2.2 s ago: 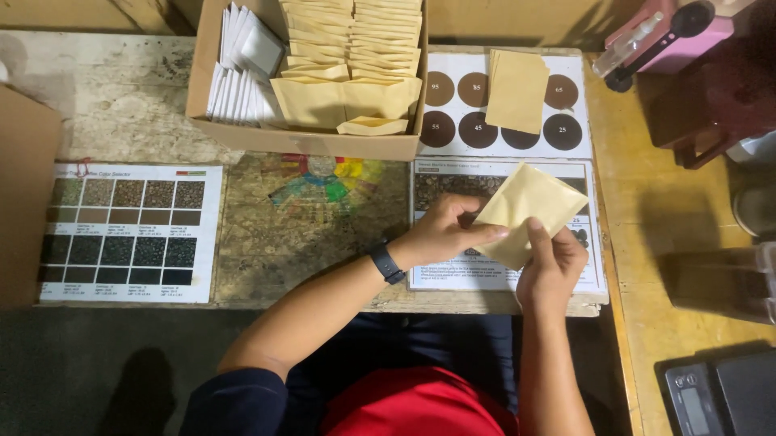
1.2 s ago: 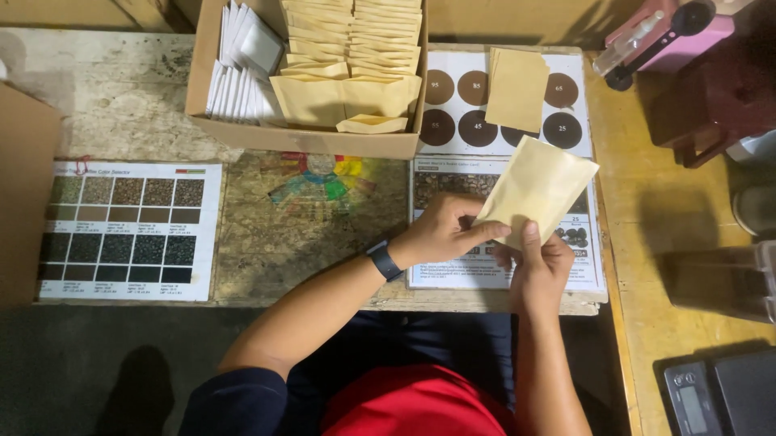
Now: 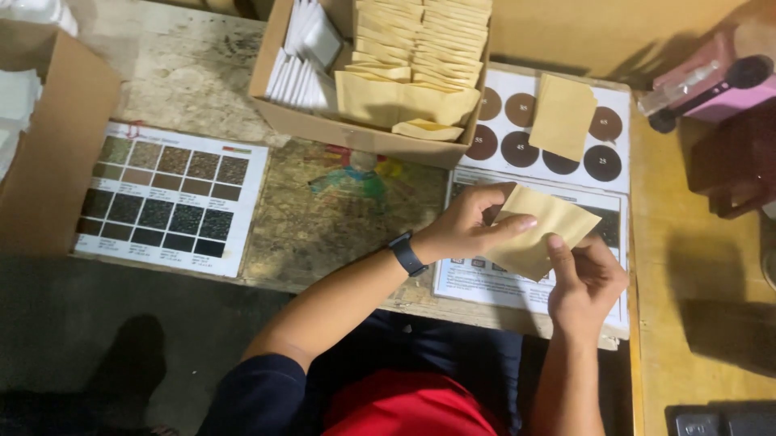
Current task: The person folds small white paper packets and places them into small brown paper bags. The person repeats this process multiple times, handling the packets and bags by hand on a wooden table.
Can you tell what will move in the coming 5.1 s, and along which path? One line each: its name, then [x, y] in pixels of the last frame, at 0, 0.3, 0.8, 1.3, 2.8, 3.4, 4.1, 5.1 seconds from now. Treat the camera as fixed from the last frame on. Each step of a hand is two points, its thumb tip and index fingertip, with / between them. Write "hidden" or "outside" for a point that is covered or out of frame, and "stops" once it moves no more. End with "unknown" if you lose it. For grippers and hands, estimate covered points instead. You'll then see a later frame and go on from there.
small brown paper bag: [540, 231] [533, 229] [421, 103] [372, 115] stops
small white paper packet: hidden hidden hidden hidden hidden [440, 85] [567, 249] [548, 250]
left hand: [525, 223]/[506, 234] [516, 227]/[499, 232] [415, 107]/[418, 91] [365, 112]/[369, 104] [328, 34]/[329, 47] [443, 93]/[443, 65] [548, 241]/[549, 234] [528, 242]/[533, 233]
right hand: [555, 234]/[553, 240] [567, 223]/[559, 227] [554, 255]/[559, 243] [571, 269]/[569, 263] [570, 269]/[567, 264] [570, 270]/[569, 265] [578, 252]/[581, 247] [551, 255]/[554, 253]

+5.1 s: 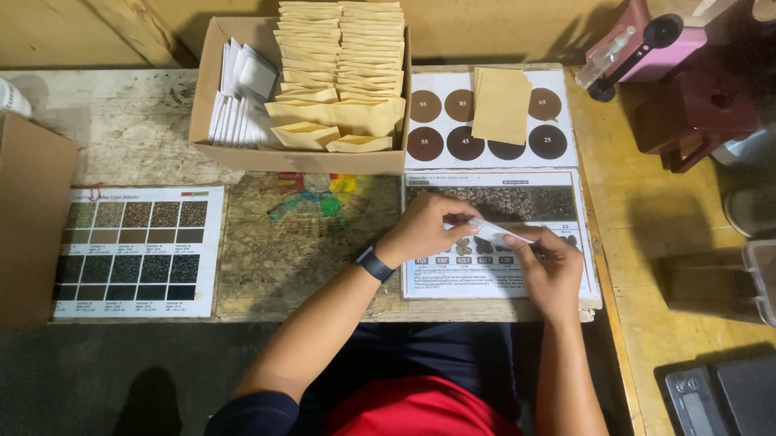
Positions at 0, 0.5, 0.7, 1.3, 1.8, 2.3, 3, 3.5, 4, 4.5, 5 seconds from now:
small white paper packet: [500, 233] [505, 225] [506, 221] [493, 232] [495, 232] [491, 234] [488, 230] [489, 235] [495, 232] [514, 224] [499, 234]
right hand: [504, 237]/[506, 234] [497, 242]/[508, 242] [496, 234]/[506, 228] [477, 245]/[484, 237] [481, 237]/[491, 227] [473, 238]/[480, 229] [499, 226]/[504, 221] [481, 234]/[486, 226] [485, 231]/[492, 223] [506, 222]/[511, 218] [511, 226]/[506, 225]

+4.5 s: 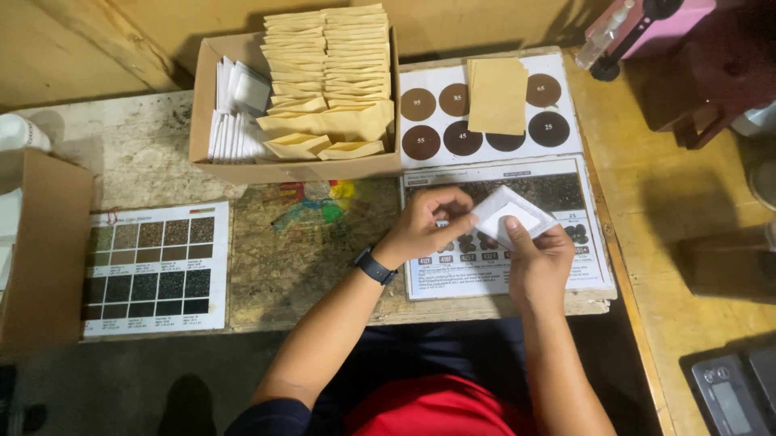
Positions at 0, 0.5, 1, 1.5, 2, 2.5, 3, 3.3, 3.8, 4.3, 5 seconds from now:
small white paper packet: [512, 218] [501, 230] [501, 236] [483, 222] [488, 197] [499, 199] [490, 228] [485, 231] [484, 238] [474, 231] [474, 231]
small brown paper bag: [497, 96] [497, 96] [497, 96] [497, 96] [497, 96] [497, 96] [497, 96] [497, 96] [497, 96] [495, 92] [478, 156]
left hand: [476, 218]/[479, 216] [475, 216]/[475, 216] [486, 225]/[481, 233] [477, 214]/[473, 198] [477, 221]/[472, 228] [485, 231]/[476, 237] [477, 245]/[453, 250] [476, 229]/[459, 237] [469, 215]/[473, 218] [461, 191]/[461, 185] [473, 202]/[452, 143]
right hand: [504, 216]/[510, 211] [510, 219]/[505, 219] [518, 215]/[511, 217] [487, 227]/[489, 221] [501, 219]/[490, 237] [523, 219]/[509, 223] [499, 232]/[494, 231] [514, 229]/[505, 232] [514, 215]/[511, 220] [494, 137]/[501, 111] [498, 179]/[487, 182]

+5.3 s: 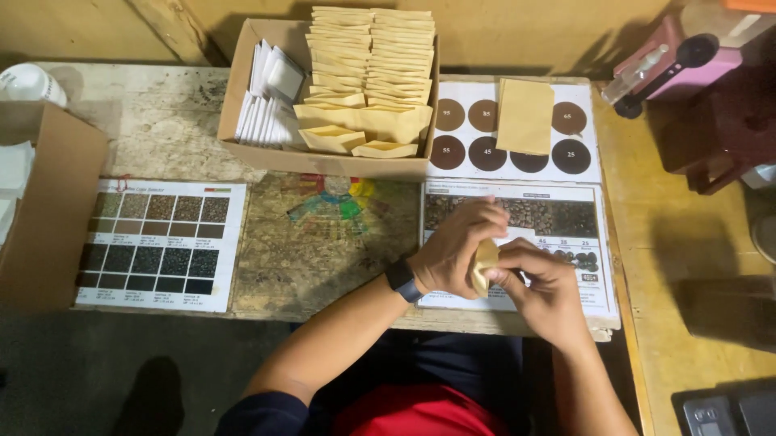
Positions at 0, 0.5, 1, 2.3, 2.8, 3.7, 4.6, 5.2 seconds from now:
small brown paper bag: [484, 265] [486, 266] [501, 256] [511, 271] [492, 219] [503, 244] [508, 246] [507, 255]
left hand: [501, 272]/[510, 233] [496, 283]/[509, 233] [485, 275]/[522, 221] [490, 266]/[535, 244] [470, 234]/[500, 189] [480, 253]/[517, 211] [472, 255]/[520, 211] [479, 263]/[525, 220]
right hand: [482, 267]/[480, 273] [498, 268]/[493, 270] [524, 268]/[518, 262] [509, 278]/[507, 274] [540, 248]/[544, 237] [523, 250]/[516, 248] [536, 251]/[528, 240] [522, 267]/[507, 276]

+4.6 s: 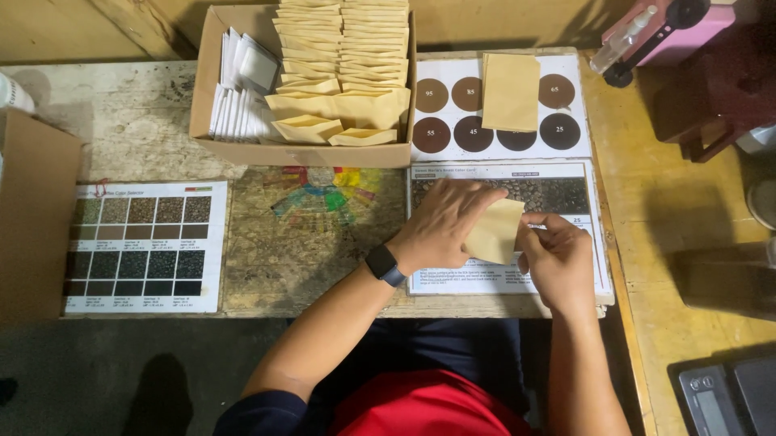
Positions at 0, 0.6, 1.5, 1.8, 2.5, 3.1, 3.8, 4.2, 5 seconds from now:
small white paper packet: [505, 235] [505, 235] [505, 235] [505, 235] [553, 225] [537, 219] [513, 244] stops
small brown paper bag: [492, 230] [493, 240] [477, 211] [471, 202] [476, 204] [476, 212] [478, 225] stops
left hand: [461, 240]/[506, 192] [468, 248]/[511, 201] [466, 231]/[489, 185] [469, 223]/[481, 176] [479, 233]/[483, 179] [470, 236]/[491, 183] [463, 244]/[486, 197] [464, 246]/[488, 204] [465, 249]/[498, 195]
right hand: [525, 233]/[516, 221] [511, 249]/[496, 259] [497, 244]/[535, 218] [532, 225]/[532, 209] [543, 216]/[570, 208] [509, 209]/[543, 215] [502, 218]/[508, 211] [502, 222]/[512, 209] [504, 236]/[513, 212]

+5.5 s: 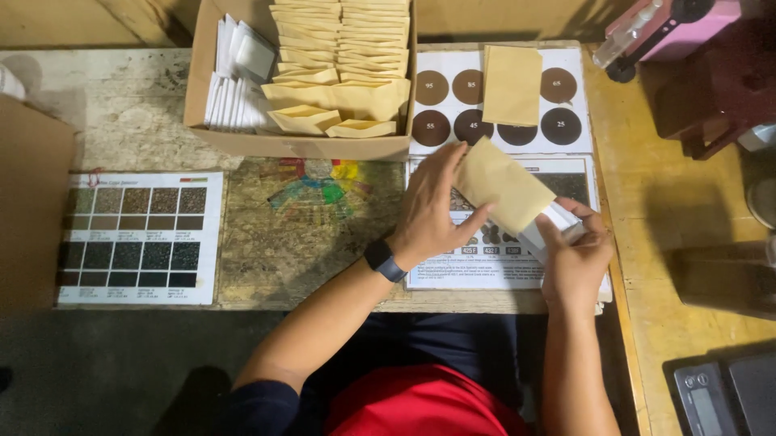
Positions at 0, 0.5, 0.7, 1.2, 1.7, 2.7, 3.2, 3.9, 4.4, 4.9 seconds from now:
small white paper packet: [549, 229] [518, 227] [517, 229] [520, 229] [513, 217] [540, 231] [520, 233] [513, 224] [527, 228] [483, 239]
small brown paper bag: [502, 185] [464, 191] [461, 188] [461, 184] [470, 188] [512, 174] [491, 169] [475, 162] [483, 167] [451, 174]
left hand: [491, 209]/[466, 146] [498, 230]/[501, 206] [496, 222]/[499, 203] [495, 216]/[507, 198] [486, 213]/[495, 179] [483, 193]/[484, 162] [482, 193]/[484, 196] [489, 193]/[486, 195] [494, 216]/[488, 203] [483, 184]/[502, 164]
right hand: [530, 213]/[553, 201] [432, 268]/[450, 247] [391, 283]/[425, 259] [391, 279]/[416, 266] [485, 214]/[522, 189] [534, 203]/[554, 193] [528, 201]/[540, 192] [509, 213]/[510, 208] [537, 217]/[532, 214] [492, 224]/[484, 218]

